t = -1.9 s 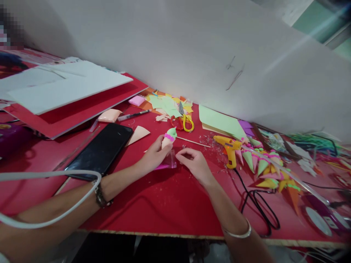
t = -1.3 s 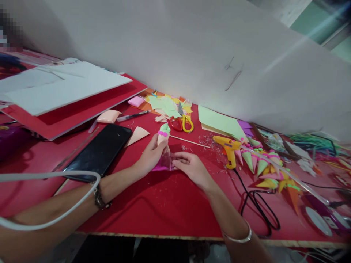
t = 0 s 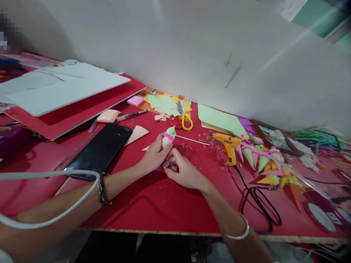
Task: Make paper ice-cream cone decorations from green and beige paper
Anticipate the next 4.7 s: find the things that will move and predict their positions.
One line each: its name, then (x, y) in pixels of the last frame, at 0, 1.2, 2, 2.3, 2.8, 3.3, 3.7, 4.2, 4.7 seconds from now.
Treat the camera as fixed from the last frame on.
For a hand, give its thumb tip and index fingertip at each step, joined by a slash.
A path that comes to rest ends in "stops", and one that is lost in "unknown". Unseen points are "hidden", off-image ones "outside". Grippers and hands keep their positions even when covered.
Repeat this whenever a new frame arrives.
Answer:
beige paper ice-cream cone with green top: (168, 140) (167, 139) (167, 139) (167, 139) (167, 139) (168, 144) (167, 143) (169, 148) (176, 155)
left hand: (171, 144)/(170, 141) (172, 142)/(171, 143) (172, 142)/(172, 140) (172, 142)/(171, 143) (171, 143)/(170, 144) (177, 147)/(176, 145) (175, 145)/(173, 155) (169, 139)/(175, 155) (175, 146)/(177, 150)
right hand: (167, 169)/(166, 161) (183, 148)/(180, 143) (182, 149)/(180, 143) (183, 150)/(183, 149) (183, 149)/(182, 147) (185, 145)/(182, 147) (185, 145)/(183, 146) (185, 146)/(183, 145) (182, 150)/(181, 147)

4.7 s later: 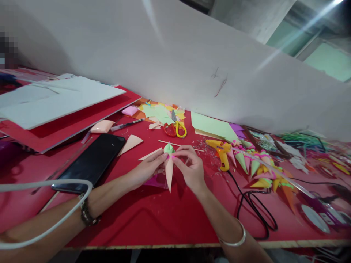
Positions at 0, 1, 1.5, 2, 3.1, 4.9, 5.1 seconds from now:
beige paper ice-cream cone with green top: (169, 163) (169, 163) (169, 164) (169, 163) (145, 148) (158, 156) (158, 155)
clear plastic bag of magenta clay: (157, 180) (157, 180) (157, 180) (157, 180) (152, 170) (161, 178) (161, 178)
small pink clay piece: (172, 156) (171, 157) (171, 158) (171, 158) (144, 141) (160, 150) (160, 150)
left hand: (168, 154)/(171, 157) (170, 156)/(172, 153) (171, 157)/(173, 157) (167, 154)/(172, 156) (147, 141)/(150, 145) (158, 145)/(161, 154) (157, 145)/(163, 155)
right hand: (174, 157)/(173, 155) (172, 157)/(173, 149) (172, 157)/(173, 150) (175, 155)/(173, 150) (164, 168)/(162, 160) (177, 157)/(179, 150) (176, 158)/(177, 151)

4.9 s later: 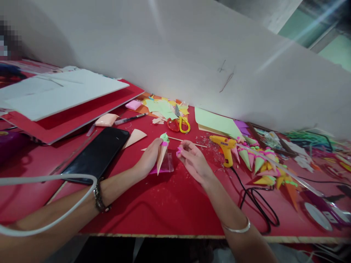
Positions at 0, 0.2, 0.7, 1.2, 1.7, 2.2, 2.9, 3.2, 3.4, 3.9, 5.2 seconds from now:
small pink clay ball: (180, 150) (179, 150) (178, 152) (176, 150) (176, 150) (191, 142) (183, 146) (189, 144) (184, 144) (185, 143) (175, 149)
left hand: (162, 139)/(165, 148) (162, 139)/(167, 149) (165, 138)/(167, 151) (175, 150)/(171, 140) (174, 150)/(170, 140) (173, 148)/(171, 145) (172, 156)/(172, 152) (170, 156)/(171, 154) (169, 155)/(171, 152) (168, 155)/(174, 151) (177, 157)/(178, 152)
right hand: (182, 151)/(183, 144) (181, 152)/(181, 145) (179, 153)/(179, 147) (176, 152)/(174, 150) (178, 153)/(174, 151) (191, 144)/(188, 140) (188, 144)/(186, 143) (192, 143)/(188, 144) (193, 142)/(190, 138) (193, 143)/(188, 139) (179, 152)/(174, 148)

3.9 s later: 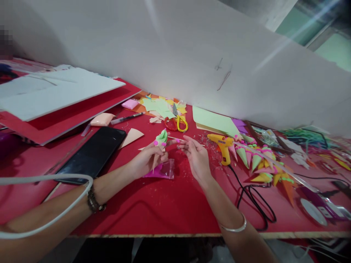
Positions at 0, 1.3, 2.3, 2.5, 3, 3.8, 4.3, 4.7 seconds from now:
beige paper ice-cream cone with green top: (159, 145) (165, 152) stops
small pink clay ball: (182, 142) (172, 148) hidden hidden hidden (183, 145) (185, 142) (183, 142)
left hand: (165, 154)/(171, 150) (173, 156)/(175, 151) (170, 157)/(174, 148) (171, 159)/(169, 156) (170, 160)/(173, 153) (166, 156)/(167, 153) stops
right hand: (190, 141)/(185, 138) (176, 151)/(170, 147) (175, 151)/(171, 149) (174, 151)/(171, 150) (175, 151)/(174, 147) (183, 145)/(181, 140) (190, 141)/(188, 138) (187, 142)/(186, 138)

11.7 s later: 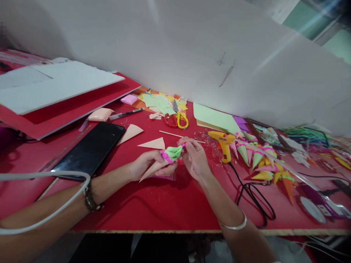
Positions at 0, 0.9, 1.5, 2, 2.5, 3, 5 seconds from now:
beige paper ice-cream cone with green top: (163, 160) (164, 160) (165, 153) (160, 142) (173, 138) (212, 140) (266, 153)
clear plastic bag of magenta clay: (165, 175) (165, 175) (165, 175) (165, 175) (165, 175) (165, 175) (171, 170)
small pink clay ball: (184, 145) (183, 145) (175, 134) (156, 122) (177, 118) (221, 114) hidden
left hand: (169, 161)/(166, 170) (170, 162)/(162, 170) (170, 155)/(173, 155) (167, 142)/(167, 129) (169, 150)/(167, 127) (171, 154)/(174, 134) (170, 178)/(175, 155)
right hand: (186, 143)/(183, 143) (186, 144)/(184, 143) (191, 138)/(184, 135) (164, 160)/(160, 148) (170, 151)/(167, 147) (206, 156)/(199, 153) (260, 161)/(257, 165)

